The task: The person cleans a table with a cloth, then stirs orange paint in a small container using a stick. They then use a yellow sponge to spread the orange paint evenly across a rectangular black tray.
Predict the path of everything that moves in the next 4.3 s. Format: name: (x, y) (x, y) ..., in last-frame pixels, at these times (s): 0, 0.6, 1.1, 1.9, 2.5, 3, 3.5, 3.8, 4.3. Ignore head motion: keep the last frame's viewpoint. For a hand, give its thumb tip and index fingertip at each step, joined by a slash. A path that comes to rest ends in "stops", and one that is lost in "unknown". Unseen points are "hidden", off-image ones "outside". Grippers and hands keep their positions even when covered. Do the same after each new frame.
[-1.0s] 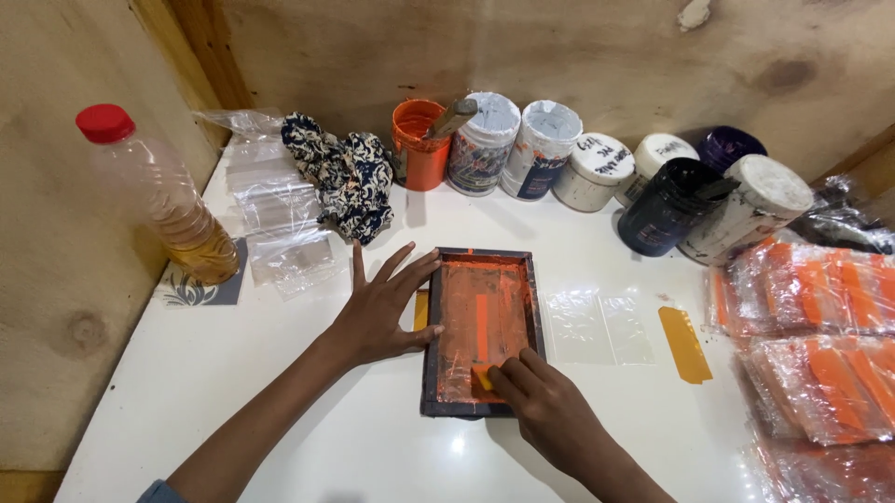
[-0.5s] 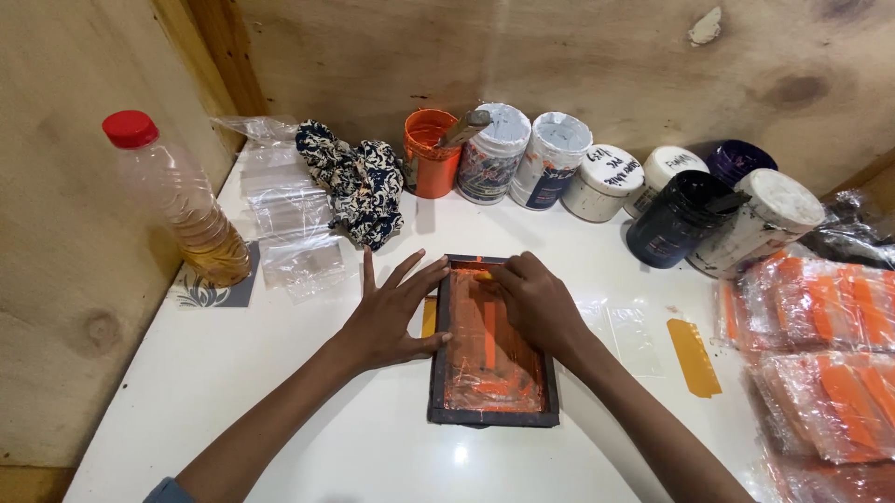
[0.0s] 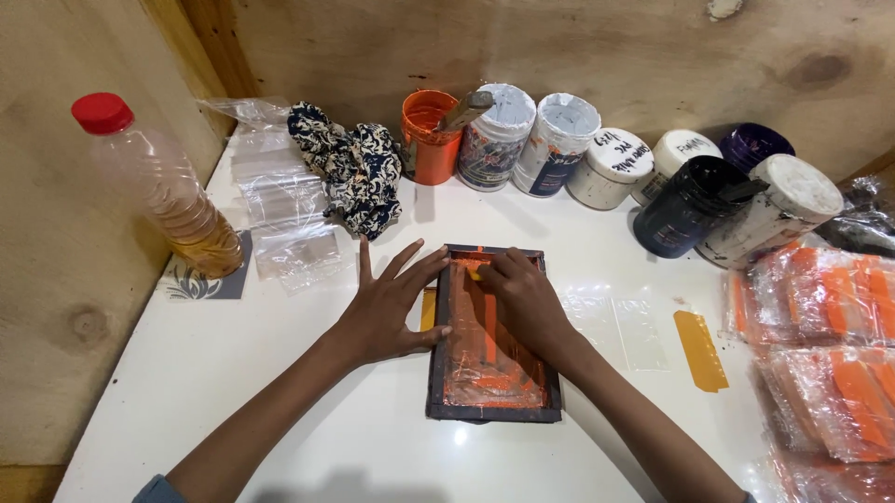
yellow sponge squeegee: (478, 274) (488, 351) (512, 326) (496, 277) (493, 340) (495, 388) (533, 295) stops
left hand: (453, 334)/(449, 260) (452, 334)/(448, 261) (453, 334)/(450, 261) (450, 337)/(449, 261) (451, 335)/(448, 260) (451, 332)/(447, 258) (450, 308)/(439, 266) (460, 324)/(439, 287) (457, 326)/(440, 293)
right hand: (485, 281)/(481, 278) (498, 357)/(489, 347) (519, 332)/(512, 330) (501, 281)/(501, 280) (499, 351)/(495, 342) (515, 386)/(494, 378) (540, 293)/(542, 268) (544, 286)/(549, 268) (550, 295)/(540, 271)

